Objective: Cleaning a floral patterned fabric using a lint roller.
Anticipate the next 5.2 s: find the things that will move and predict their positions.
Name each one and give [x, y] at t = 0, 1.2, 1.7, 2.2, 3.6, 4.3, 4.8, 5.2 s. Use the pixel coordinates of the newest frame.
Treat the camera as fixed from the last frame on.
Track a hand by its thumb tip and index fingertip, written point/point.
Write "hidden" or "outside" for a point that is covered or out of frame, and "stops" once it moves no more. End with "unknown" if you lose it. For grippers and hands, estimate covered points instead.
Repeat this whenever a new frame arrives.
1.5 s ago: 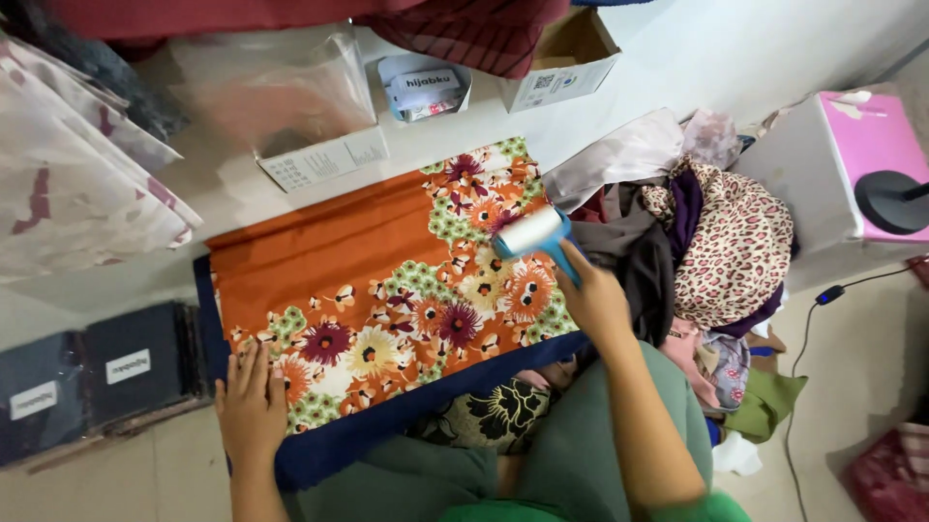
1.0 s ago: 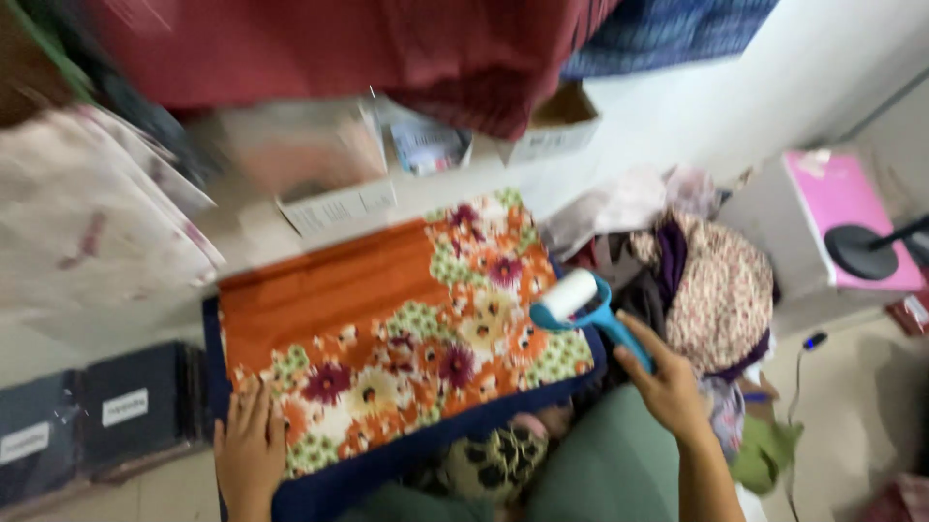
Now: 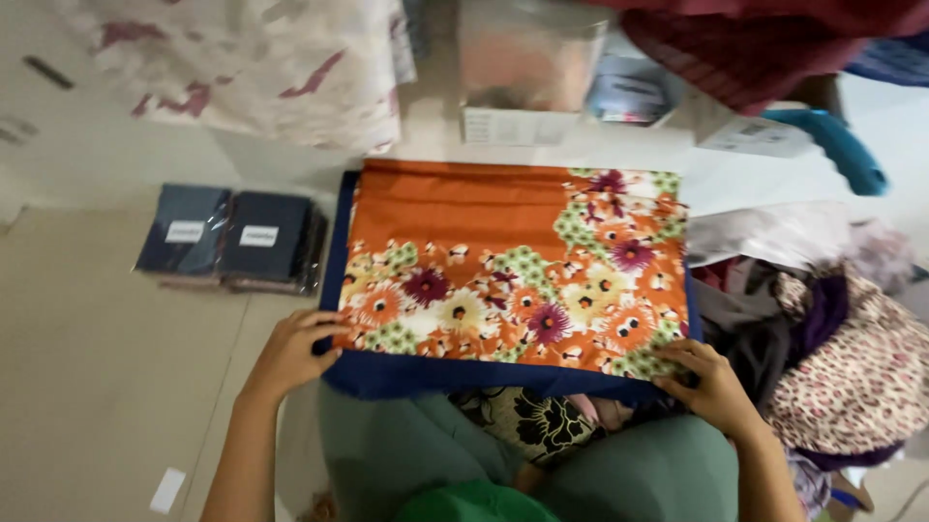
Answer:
orange floral fabric: [511, 268] [509, 230] [510, 222] [510, 225] [505, 262] [515, 270] [496, 275] [513, 267]
left hand: [340, 352]/[348, 335] [344, 214]/[336, 211] [364, 180]/[352, 180] [349, 180]/[344, 178] [342, 192]/[333, 193] [367, 185]/[356, 188] [368, 182]/[364, 180] [355, 176]/[351, 172]
right hand: [654, 385]/[653, 358] [694, 242]/[697, 244] [656, 195]/[661, 194] [672, 212]/[672, 208] [690, 227]/[687, 227] [662, 195]/[666, 189] [657, 197]/[660, 214] [663, 195]/[667, 202]

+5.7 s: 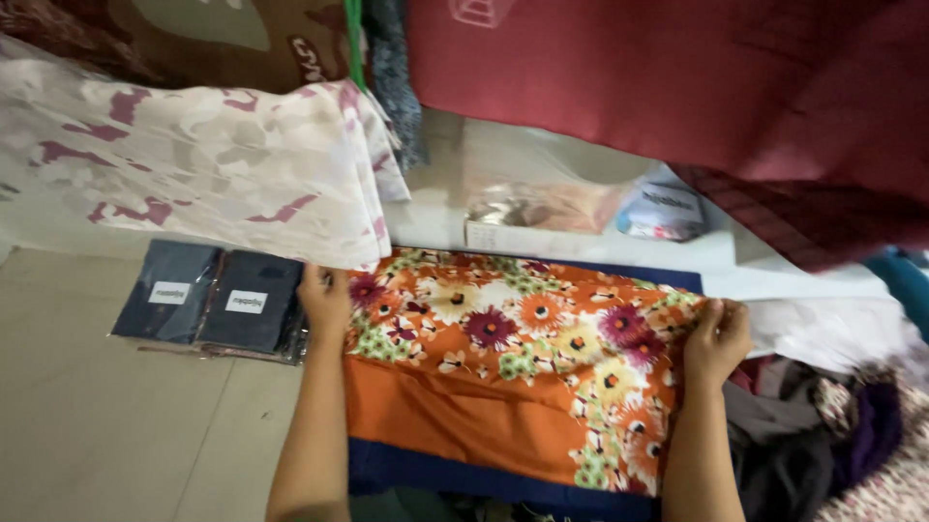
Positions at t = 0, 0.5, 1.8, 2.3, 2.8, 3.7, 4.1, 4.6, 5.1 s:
orange floral fabric: [515, 365] [509, 374] [513, 370] outside outside [509, 391] [515, 402] [521, 423] [515, 454]
left hand: [337, 264]/[331, 261] [353, 304]/[347, 304] [357, 287]/[350, 284] [334, 497]/[335, 492] [308, 496]/[305, 489] [361, 258]/[356, 258] [463, 283]/[451, 268] [406, 305]/[392, 272] [379, 383]/[364, 346]
right hand: [723, 301]/[718, 305] [675, 354]/[683, 358] [687, 309]/[695, 313] [746, 514]/[745, 511] [780, 517]/[780, 518] [686, 276]/[696, 284] [566, 295]/[575, 272] [667, 309]/[694, 289] [658, 409]/[687, 367]

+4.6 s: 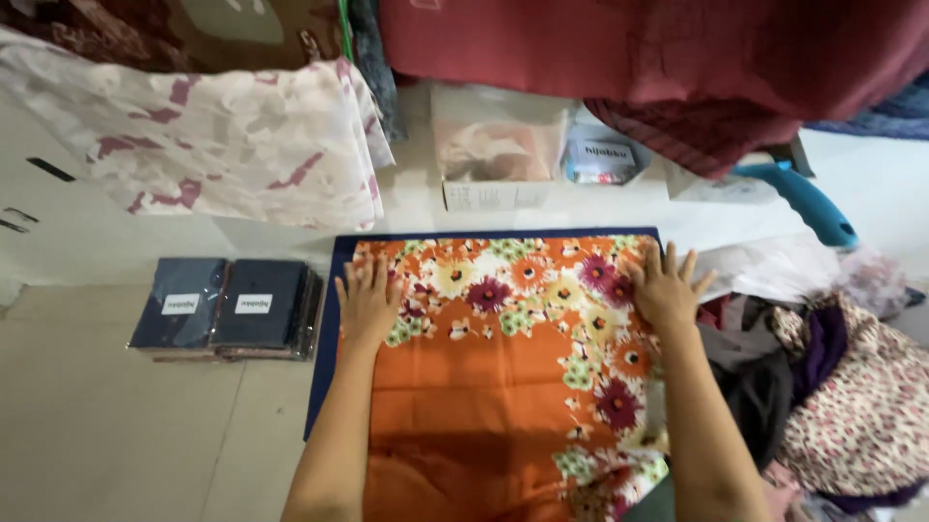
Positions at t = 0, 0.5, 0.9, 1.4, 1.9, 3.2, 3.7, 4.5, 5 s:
blue lint roller: [790, 187] [790, 187] [790, 187] [724, 230] [381, 295] [458, 290] [517, 365] [564, 428] [532, 246]
orange floral fabric: [511, 370] [506, 392] stops
left hand: [399, 283]/[384, 255] [381, 352]/[364, 321] [383, 354]/[362, 319] [376, 352]/[360, 322] [367, 352]/[358, 323] stops
right hand: [630, 262]/[652, 243] [631, 348]/[652, 309] [878, 189]/[872, 176] [721, 287]/[729, 273] [394, 314]/[381, 292] [471, 329]/[464, 289] [528, 405]/[529, 368] [572, 488]/[573, 438] [530, 284]/[536, 245]

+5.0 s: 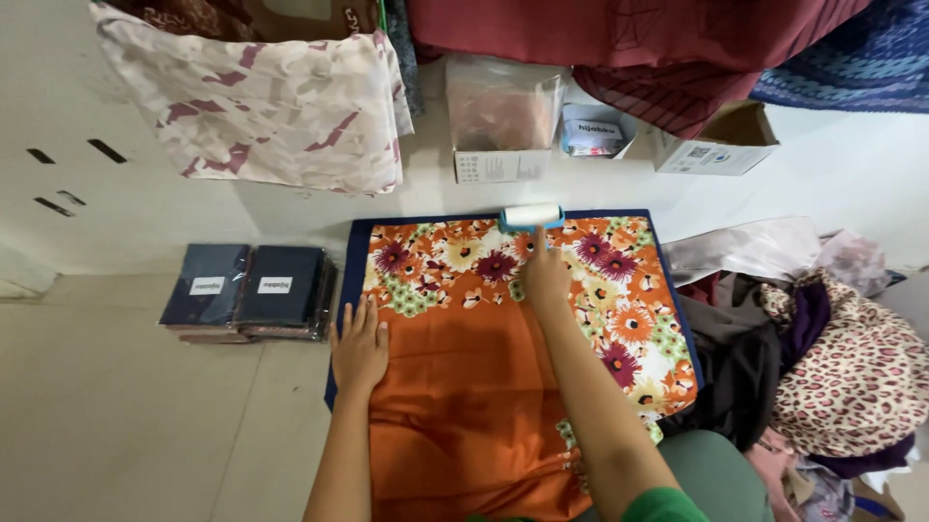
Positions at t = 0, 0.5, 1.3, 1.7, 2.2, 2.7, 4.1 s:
blue lint roller: [534, 228] [593, 391] [599, 299] [658, 343] [628, 243] [657, 365] [721, 275]
right hand: [533, 263]/[538, 226] [600, 449]/[609, 398] [599, 337]/[609, 304] [660, 385]/[671, 353] [629, 262]/[635, 243] [687, 405]/[679, 368] [759, 305]/[750, 271]

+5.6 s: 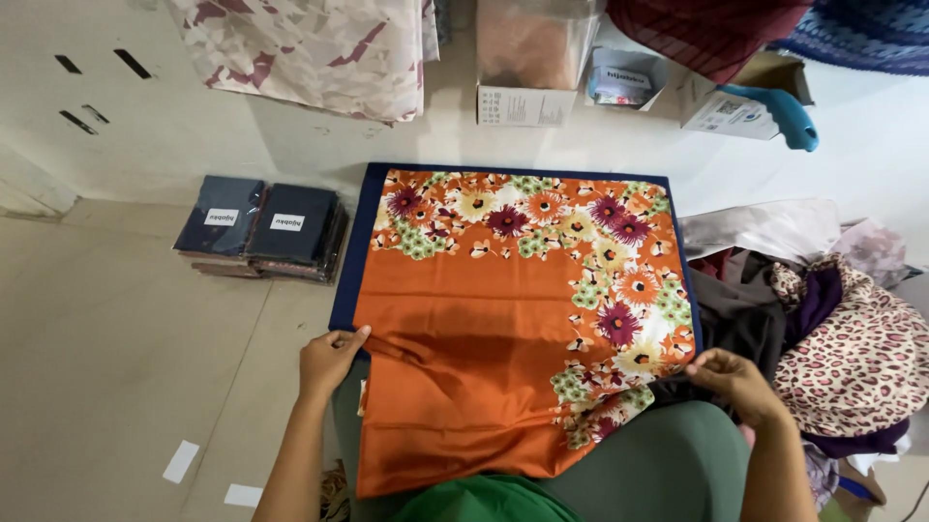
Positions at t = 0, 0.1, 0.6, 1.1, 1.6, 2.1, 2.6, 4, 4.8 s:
blue lint roller: [772, 106] [772, 106] [772, 106] [772, 106] [772, 106] [772, 106] [772, 106] [772, 106] [699, 151]
orange floral fabric: [515, 319] [517, 318] [508, 322] [517, 331] [523, 301] [521, 287] [521, 285] [529, 289] [529, 289]
left hand: [367, 329]/[359, 348] [370, 331]/[364, 344] [354, 329]/[358, 337] [345, 328]/[350, 334] [346, 157]/[343, 151] [383, 172]/[378, 173] [401, 166]/[391, 162] [440, 233]/[422, 200] [415, 247]/[397, 223]
right hand: [688, 371]/[697, 370] [681, 374]/[686, 368] [672, 372]/[675, 370] [707, 366]/[708, 368] [743, 181]/[746, 172] [672, 194]/[672, 187] [629, 208]/[644, 189] [665, 175]/[664, 152] [701, 200]/[730, 187]

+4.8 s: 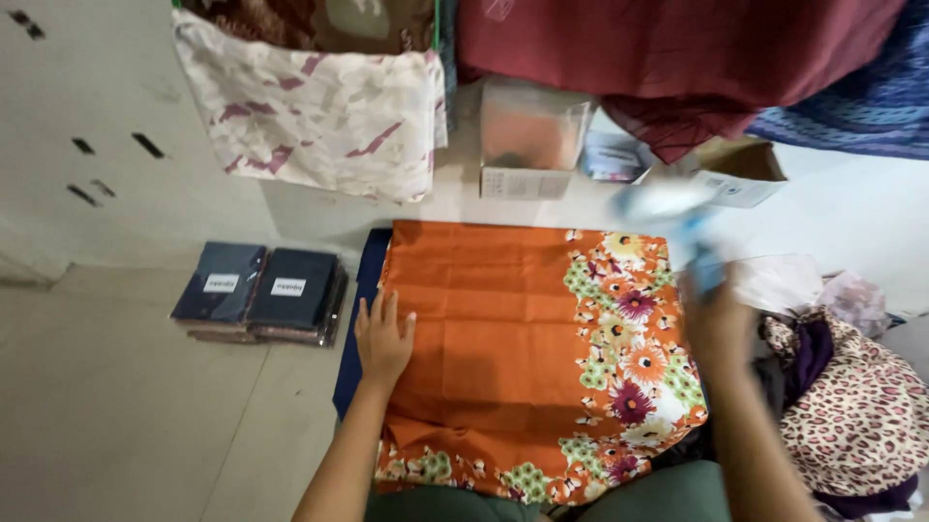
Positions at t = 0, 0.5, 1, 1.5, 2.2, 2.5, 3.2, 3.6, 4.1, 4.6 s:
blue lint roller: [682, 226] [440, 265] [511, 360] [508, 261] [569, 374] [541, 259] [624, 358] [596, 245] [650, 404] [637, 252]
left hand: [412, 317]/[393, 293] [413, 323]/[390, 301] [414, 327]/[393, 301] [446, 313]/[432, 282] stops
right hand: [688, 272]/[714, 259] [448, 291]/[444, 266] [529, 404]/[523, 369] [511, 290]/[519, 265] [579, 426]/[588, 385] [541, 291]/[544, 267] [628, 401]/[633, 367] [592, 272]/[601, 249] [656, 458]/[668, 415] [634, 279]/[646, 258]

